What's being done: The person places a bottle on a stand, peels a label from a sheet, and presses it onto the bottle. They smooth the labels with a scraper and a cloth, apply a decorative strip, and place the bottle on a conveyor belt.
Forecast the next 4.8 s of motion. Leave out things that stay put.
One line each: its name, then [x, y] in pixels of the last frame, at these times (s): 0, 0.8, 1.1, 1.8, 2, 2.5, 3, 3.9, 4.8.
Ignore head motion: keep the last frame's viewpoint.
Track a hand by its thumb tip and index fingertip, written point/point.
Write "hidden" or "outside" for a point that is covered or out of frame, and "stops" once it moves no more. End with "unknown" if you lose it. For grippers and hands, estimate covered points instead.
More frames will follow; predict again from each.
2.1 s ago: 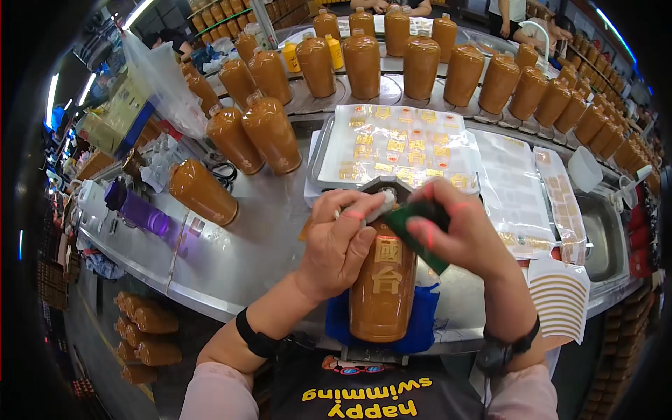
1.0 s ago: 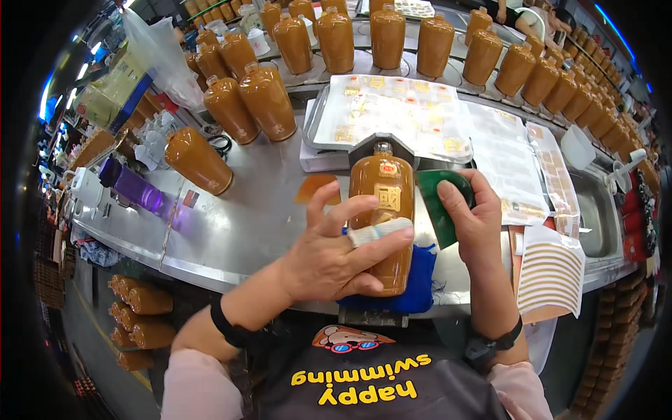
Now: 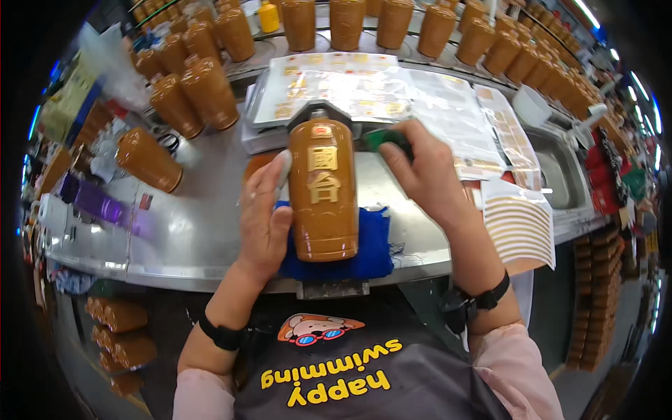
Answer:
brown ceramic bottle with gold characters: [323, 187] [319, 192] [318, 190] [320, 194] [318, 201] [320, 187] stops
green plastic scraper: [386, 140] hidden hidden hidden hidden hidden [450, 214] [420, 211] [414, 217]
small white wiping cloth: [281, 168] hidden hidden hidden hidden hidden [264, 188] hidden hidden
gold patterned label band with green seal: hidden hidden hidden [492, 95] [490, 121] [426, 79] [380, 240] [353, 218] [350, 220]
left hand: [291, 211]/[283, 159] [282, 224]/[277, 183] [280, 223]/[274, 184] [286, 225]/[280, 187] [283, 232]/[277, 193] [296, 147]/[294, 93] [323, 223]/[330, 197] [309, 220]/[301, 225] [308, 221]/[299, 227]
right hand: [389, 152]/[389, 138] [502, 175]/[503, 169] [510, 151]/[502, 172] [505, 92]/[511, 93] [493, 117]/[497, 117] [454, 64]/[471, 62] [414, 221]/[430, 221] [408, 214]/[414, 220] [395, 217]/[403, 222]

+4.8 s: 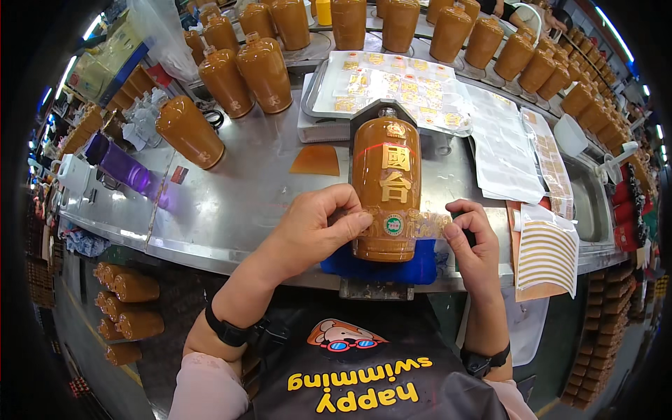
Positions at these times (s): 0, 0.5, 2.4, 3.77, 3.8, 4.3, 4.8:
green plastic scraper: [463, 231] [460, 231] [469, 234] [428, 209] [443, 192] [431, 240] [434, 241]
small white wiping cloth: hidden hidden hidden [325, 209] [325, 209] [353, 219] [383, 230]
gold patterned label band with green seal: [404, 225] [403, 225] [404, 225] [384, 224] [385, 222] [390, 220] [384, 223]
left hand: [367, 220]/[353, 225] [368, 218]/[354, 224] [369, 218]/[352, 224] [378, 262]/[345, 187] [378, 261]/[346, 186] [368, 211]/[354, 171] [396, 266]/[404, 232]
right hand: [446, 228]/[452, 234] [441, 228]/[448, 234] [453, 234]/[458, 240] [440, 200]/[449, 186] [439, 193]/[450, 180] [432, 225]/[434, 217] [431, 224]/[433, 217]

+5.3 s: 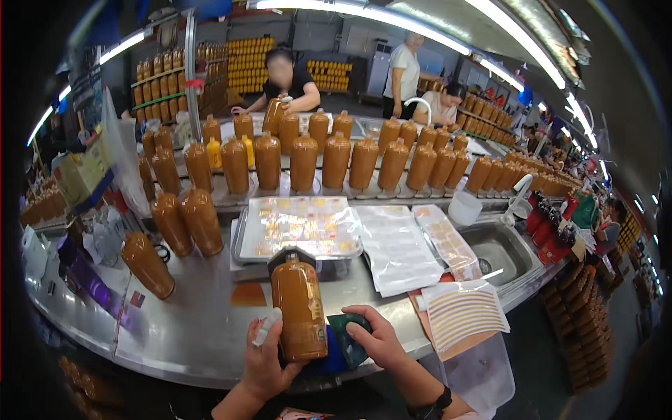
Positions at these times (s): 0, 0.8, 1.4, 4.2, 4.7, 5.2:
green plastic scraper: [348, 336] hidden hidden hidden hidden [569, 358]
small white wiping cloth: [267, 327] hidden hidden outside outside [249, 314]
left hand: [308, 363]/[279, 324] [71, 370]/[70, 313] unknown
right hand: [346, 328]/[345, 315] [349, 339]/[333, 327] [350, 339]/[336, 326] unknown

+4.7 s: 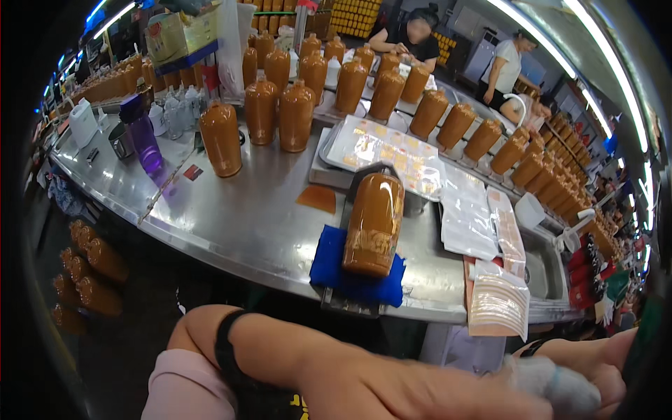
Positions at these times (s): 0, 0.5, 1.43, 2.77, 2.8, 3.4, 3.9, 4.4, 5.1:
brown ceramic bottle with gold characters: [374, 223] [375, 225] [366, 228] [369, 221] [369, 221] [363, 225] [365, 224] [363, 223] [359, 224]
green plastic scraper: hidden [605, 351] [401, 258] [410, 228] [411, 228] [398, 222] [398, 220] [414, 229] [405, 236]
small white wiping cloth: [548, 384] [339, 209] [325, 227] [351, 201] [353, 201] [329, 203] [330, 206] [330, 209] [333, 196]
gold patterned label band with green seal: [371, 241] [371, 245] [359, 253] [370, 255] [371, 254] [357, 251] [358, 251] stops
left hand: outside [365, 274]/[364, 210] [363, 279]/[349, 216] [366, 241]/[372, 225] [368, 240]/[374, 226] [345, 239]/[346, 222] unknown

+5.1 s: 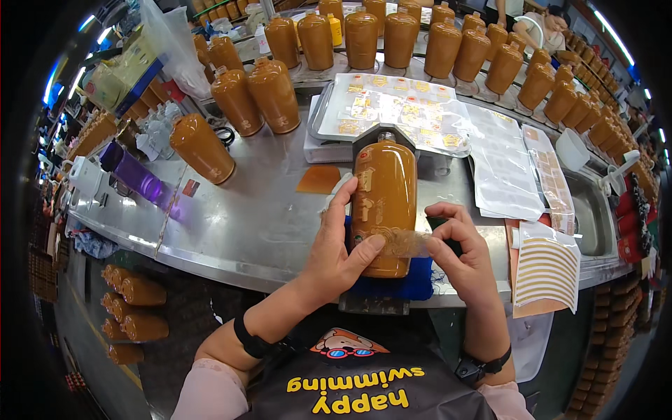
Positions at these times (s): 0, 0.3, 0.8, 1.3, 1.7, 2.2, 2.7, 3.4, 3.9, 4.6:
green plastic scraper: [441, 229] [438, 232] [441, 231] [439, 241] [428, 247] [432, 258] [433, 265] [413, 268] [404, 248] [423, 230]
small white wiping cloth: [336, 192] [337, 192] [336, 191] [338, 207] [338, 214] [379, 237] [352, 229] [332, 225] [341, 213] [341, 210]
left hand: [379, 238]/[353, 181] [380, 232]/[353, 180] [388, 233]/[355, 179] [393, 271]/[358, 193] [386, 277]/[350, 205] [384, 276]/[413, 247] [383, 278]/[393, 231] [382, 277]/[350, 206] [392, 279]/[356, 198] [394, 279]/[354, 193]
right hand: [427, 245]/[431, 245] [420, 241]/[423, 243] [426, 243]/[429, 245] [419, 242]/[421, 237] [431, 233]/[436, 221] [440, 239]/[440, 223] [436, 250]/[433, 233] [414, 280]/[411, 267] [404, 249]/[405, 235] [423, 219]/[427, 209]

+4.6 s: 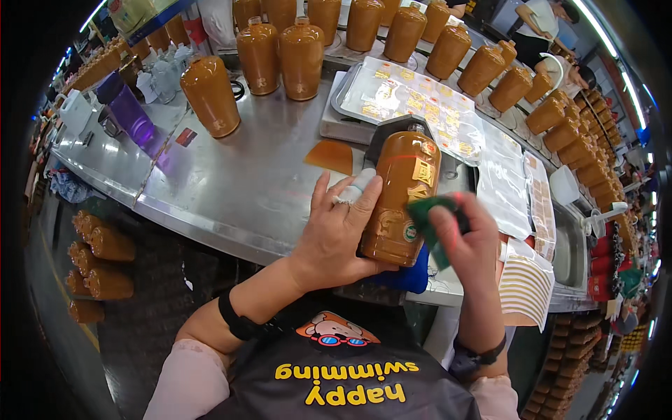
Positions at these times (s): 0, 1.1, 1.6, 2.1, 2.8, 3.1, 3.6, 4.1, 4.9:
green plastic scraper: [434, 224] [407, 269] [449, 236] [426, 256] [422, 248] [413, 250] [462, 261] hidden hidden
small white wiping cloth: [355, 188] [356, 190] [358, 182] [359, 174] [357, 201] [363, 243] [385, 239] [360, 219] [331, 216]
thin gold decorative strip: hidden hidden hidden hidden hidden hidden hidden [522, 257] [489, 245]
left hand: [391, 268]/[376, 174] [399, 264]/[373, 177] [404, 234]/[374, 169] [384, 234]/[368, 169] [377, 263]/[368, 191] [367, 278]/[389, 247] [380, 261]/[408, 253] [366, 260]/[384, 226] [359, 254]/[360, 210]
right hand: [436, 213]/[440, 205] [413, 264]/[413, 241] [455, 225]/[454, 220] [423, 257]/[433, 243] [427, 233]/[431, 229] [418, 237]/[424, 236] [473, 256]/[475, 240] [519, 254]/[525, 242] [502, 250]/[503, 249]

